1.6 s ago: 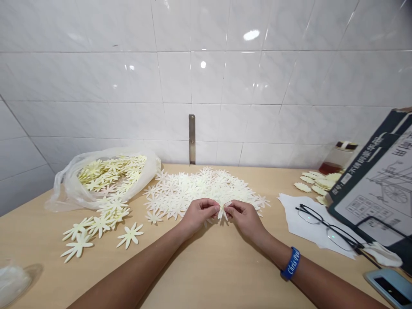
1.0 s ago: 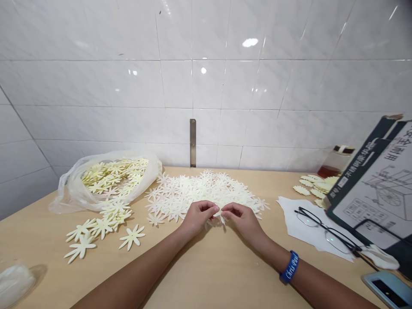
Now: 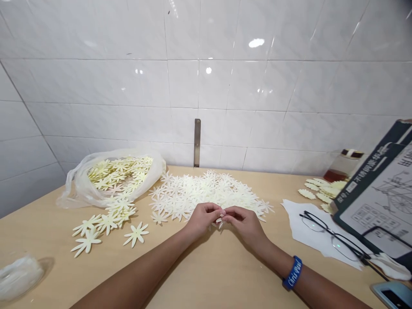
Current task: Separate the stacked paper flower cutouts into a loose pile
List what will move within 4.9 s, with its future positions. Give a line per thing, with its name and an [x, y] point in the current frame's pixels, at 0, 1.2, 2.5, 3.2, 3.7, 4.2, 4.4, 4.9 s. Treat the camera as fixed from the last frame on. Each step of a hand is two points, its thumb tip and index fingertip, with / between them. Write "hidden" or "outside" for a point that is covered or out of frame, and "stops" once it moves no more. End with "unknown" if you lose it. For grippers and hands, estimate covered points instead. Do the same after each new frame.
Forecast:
left hand: [227, 213]/[224, 217] [226, 215]/[226, 216] [226, 212]/[224, 217] [225, 210]/[221, 215] [222, 206]/[219, 211] [227, 212]/[224, 214] [228, 212]/[224, 216] [221, 204]/[217, 208]
right hand: [225, 218]/[222, 219] [226, 216]/[227, 223] [224, 217]/[225, 223] [226, 214]/[227, 222] [238, 201]/[241, 204] [225, 218]/[225, 221] [224, 219]/[224, 223] [235, 204]/[236, 204]

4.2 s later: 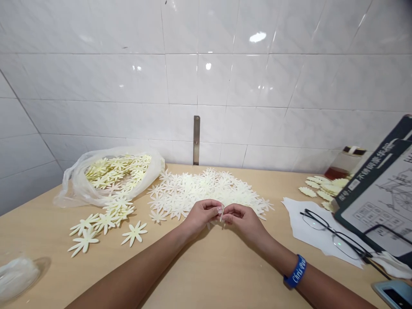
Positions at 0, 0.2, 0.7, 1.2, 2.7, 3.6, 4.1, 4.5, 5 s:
pale yellow paper flower cutout stack: [134, 233] [134, 233] [134, 233] [134, 233] [122, 230] [231, 216] [228, 218] [229, 219] [233, 219]
left hand: [226, 208]/[223, 210] [227, 209]/[223, 212] [220, 200]/[217, 205] [225, 206]/[218, 209] [116, 220]/[122, 218] [225, 217]/[222, 222] [226, 218]/[220, 228] [226, 215]/[220, 228] [227, 218]/[224, 232]
right hand: [224, 215]/[224, 217] [224, 216]/[223, 219] [235, 201]/[235, 200] [228, 208]/[230, 220] [233, 217]/[225, 216] [228, 216]/[232, 233] [227, 220]/[237, 237] stops

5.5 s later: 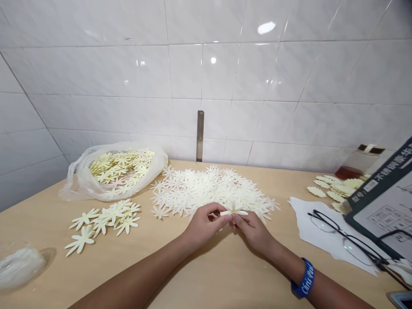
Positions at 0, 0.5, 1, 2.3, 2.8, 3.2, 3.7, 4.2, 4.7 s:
pale yellow paper flower cutout stack: [234, 212] [232, 216] [230, 220] [226, 215] [227, 211] [226, 212] [230, 219] [227, 218] [230, 210]
left hand: [225, 212]/[227, 216] [229, 221]/[219, 232] [227, 216]/[230, 208] [228, 214]/[229, 217] [200, 190]/[196, 186] [211, 203]/[216, 200] [227, 218]/[234, 217] [212, 205]/[213, 208] [209, 197]/[207, 199]
right hand: [232, 214]/[235, 232] [232, 217]/[239, 233] [232, 220]/[236, 231] [227, 212]/[229, 224] [228, 214]/[230, 223] [228, 214]/[230, 223] [227, 213]/[233, 223] [227, 214]/[233, 225] [229, 213]/[231, 221]

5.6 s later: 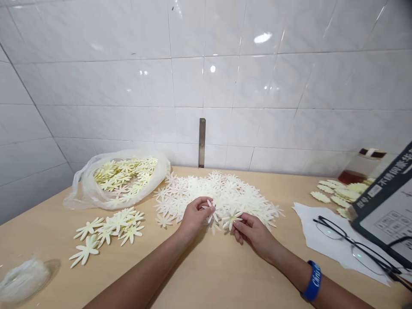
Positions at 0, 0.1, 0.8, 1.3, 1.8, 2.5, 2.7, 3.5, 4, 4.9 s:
pale yellow paper flower cutout stack: [231, 218] [230, 218] [234, 223] [235, 222] [230, 220] [254, 199] [229, 217] [229, 221] stops
left hand: [217, 207]/[213, 204] [218, 209]/[214, 204] [223, 211]/[215, 210] [224, 215]/[219, 216] [220, 209]/[222, 217] [200, 197]/[200, 190] [222, 212]/[224, 205] [223, 213]/[224, 217] [201, 199]/[205, 192] [228, 224]/[233, 218]
right hand: [232, 220]/[235, 230] [232, 221]/[235, 230] [236, 225]/[228, 221] [235, 224]/[227, 217] [231, 224]/[228, 228] [250, 203]/[248, 209] [231, 218]/[230, 226] [231, 220]/[236, 231] [231, 220]/[234, 229] [231, 225]/[231, 229]

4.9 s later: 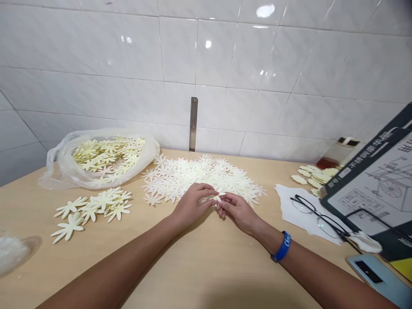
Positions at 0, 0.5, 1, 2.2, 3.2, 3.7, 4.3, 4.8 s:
pale yellow paper flower cutout stack: [218, 198] [221, 208] [208, 190] [219, 201] stops
left hand: [215, 201]/[220, 196] [221, 206]/[221, 207] [206, 186]/[202, 191] [219, 203]/[221, 204] [216, 200]/[216, 206] [213, 194]/[212, 199] [206, 187]/[206, 190] [215, 195]/[215, 187]
right hand: [218, 202]/[218, 205] [219, 201]/[224, 210] [230, 189]/[233, 178] [218, 199]/[219, 211] [217, 200]/[219, 214] [217, 202]/[220, 214] [219, 199]/[221, 212] [220, 198]/[222, 209]

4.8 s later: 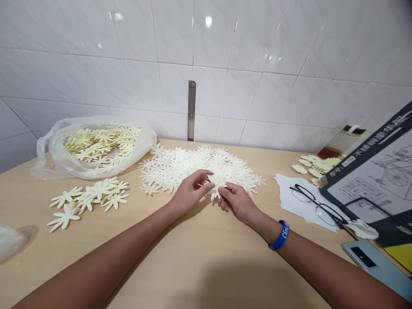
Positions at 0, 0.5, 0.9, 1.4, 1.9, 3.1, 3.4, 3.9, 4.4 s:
pale yellow paper flower cutout stack: [216, 189] [213, 187] [225, 178] [219, 194] [213, 183] [216, 196] [212, 199] [203, 221] [214, 194]
left hand: [213, 184]/[213, 176] [209, 180]/[205, 180] [216, 201]/[217, 209] [219, 197]/[224, 194] [207, 180]/[207, 181] [218, 186]/[216, 188] [215, 187]/[214, 184] [205, 180]/[207, 182] [215, 188]/[214, 195]
right hand: [218, 188]/[220, 199] [218, 187]/[221, 197] [226, 180]/[224, 187] [219, 191]/[224, 200] [221, 186]/[221, 194] [218, 190]/[219, 198] [218, 188]/[216, 195] [204, 224]/[204, 214] [217, 192]/[215, 188]

